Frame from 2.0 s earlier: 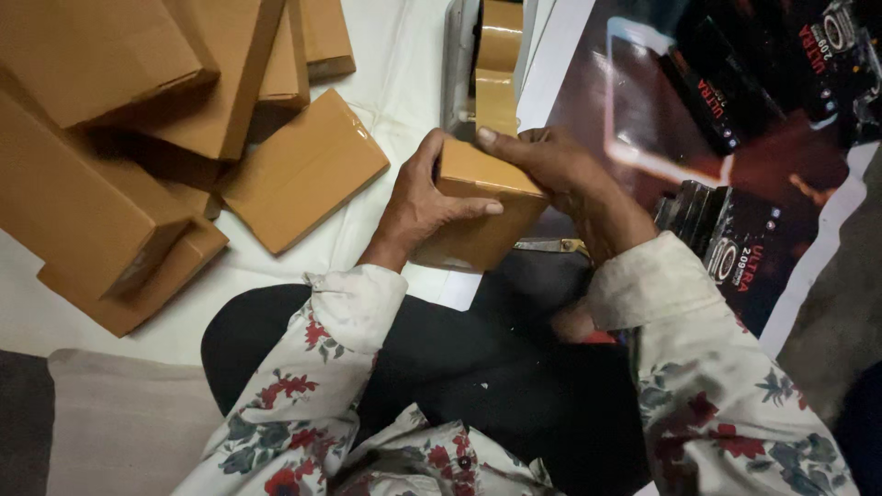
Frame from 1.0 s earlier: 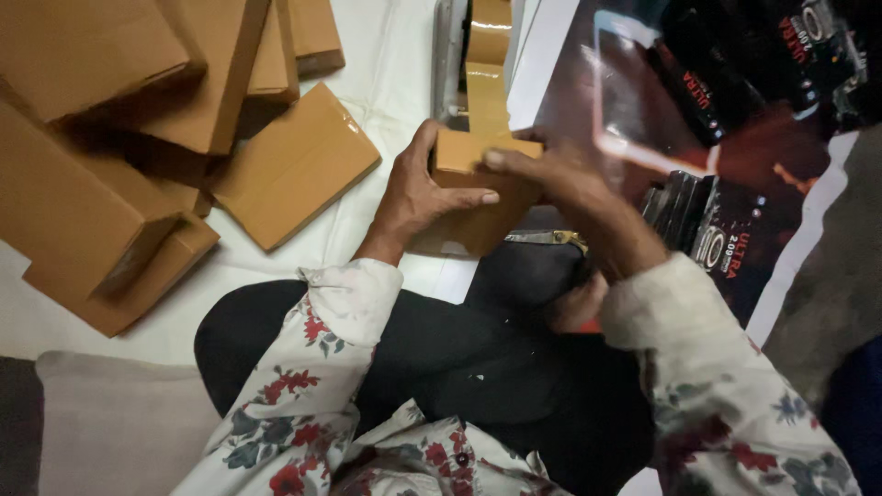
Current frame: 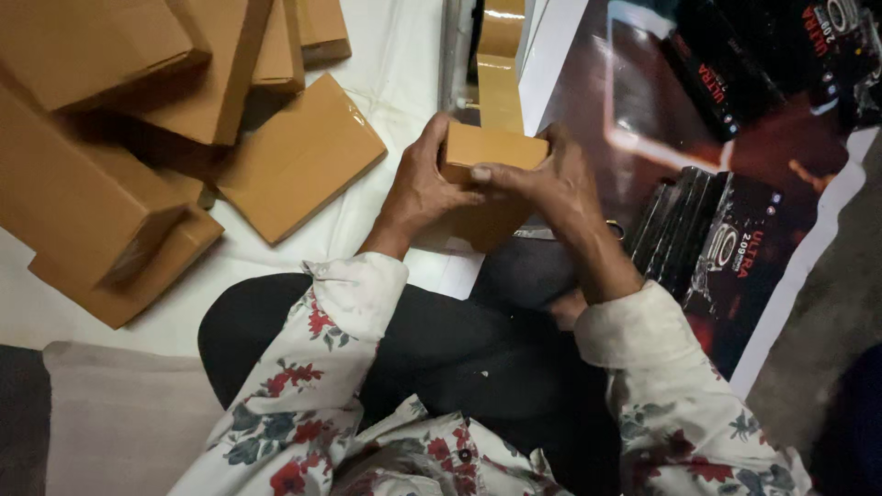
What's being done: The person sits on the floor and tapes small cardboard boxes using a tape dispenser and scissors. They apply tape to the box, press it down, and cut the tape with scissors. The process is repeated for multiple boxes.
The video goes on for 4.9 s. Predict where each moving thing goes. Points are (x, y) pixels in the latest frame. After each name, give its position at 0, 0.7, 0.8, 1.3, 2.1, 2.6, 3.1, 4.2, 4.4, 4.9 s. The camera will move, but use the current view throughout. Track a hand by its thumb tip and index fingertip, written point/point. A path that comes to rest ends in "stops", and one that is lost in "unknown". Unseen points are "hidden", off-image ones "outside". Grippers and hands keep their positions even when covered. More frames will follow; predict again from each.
small brown cardboard box: (488, 182) (484, 204) (480, 202) (480, 229) (477, 229) (487, 230) (490, 234) (478, 257) (488, 253) (491, 253)
left hand: (492, 195)/(464, 124) (397, 122)/(473, 159) (394, 112)/(476, 153) (458, 248)/(454, 185) (472, 259)/(443, 208) (464, 256)/(446, 207) (416, 153)/(461, 190) (471, 203)/(449, 188) (483, 200)/(463, 183) (460, 174)/(463, 181)
right hand: (482, 174)/(529, 139) (482, 232)/(520, 165) (479, 233)/(516, 167) (475, 258)/(516, 199) (470, 209)/(498, 194) (556, 178)/(496, 201) (509, 210)/(487, 220) (519, 221)/(522, 185) (534, 194)/(514, 180) (530, 193)/(509, 184)

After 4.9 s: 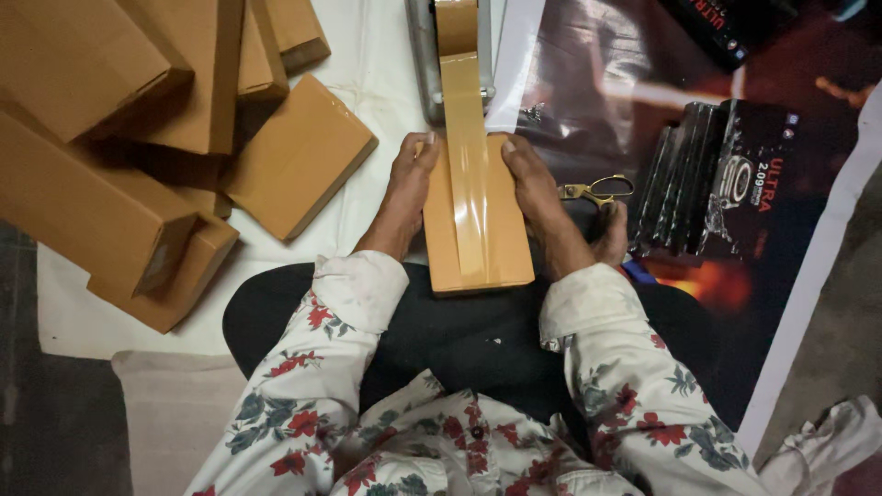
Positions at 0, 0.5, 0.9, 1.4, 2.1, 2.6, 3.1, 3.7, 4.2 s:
left hand: (435, 136)/(441, 143) (418, 128)/(442, 141) (416, 127)/(442, 143) (416, 126)/(441, 141) (417, 123)/(440, 141) (429, 126)/(438, 141) (437, 130)/(437, 144) stops
right hand: (506, 146)/(487, 140) (507, 147)/(491, 138) (507, 147)/(490, 138) (506, 146)/(490, 138) (508, 149)/(490, 139) (512, 145)/(495, 128) (462, 293)/(525, 201) (448, 163)/(525, 94) (455, 130)/(509, 120)

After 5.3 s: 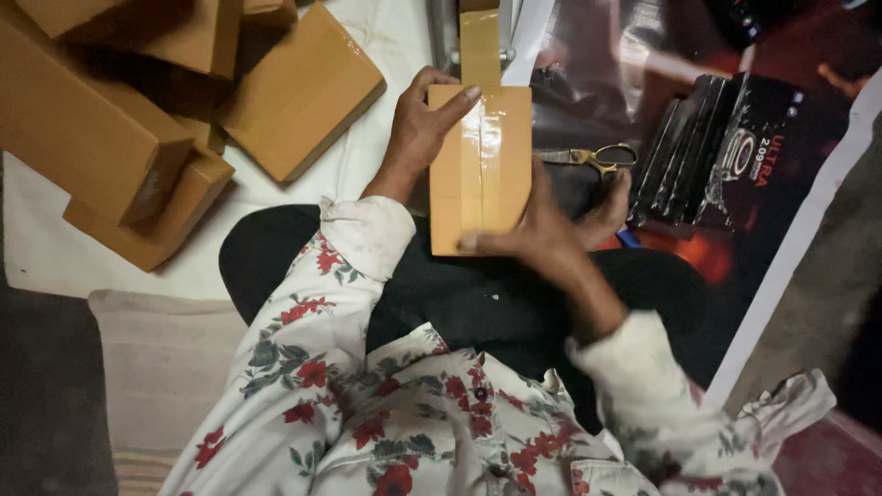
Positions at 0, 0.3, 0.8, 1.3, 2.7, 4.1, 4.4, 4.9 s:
left hand: (477, 93)/(458, 90) (476, 97)/(457, 97) (474, 98)/(457, 100) (474, 95)/(457, 97) (479, 97)/(458, 97) (480, 88)/(464, 93) (481, 89)/(465, 93) (489, 87)/(477, 103)
right hand: (476, 227)/(529, 151) (467, 257)/(536, 170) (465, 247)/(531, 167) (494, 223)/(540, 183) (471, 251)/(550, 161) (493, 183)/(515, 123) (505, 89)/(499, 92) (497, 96)/(493, 101)

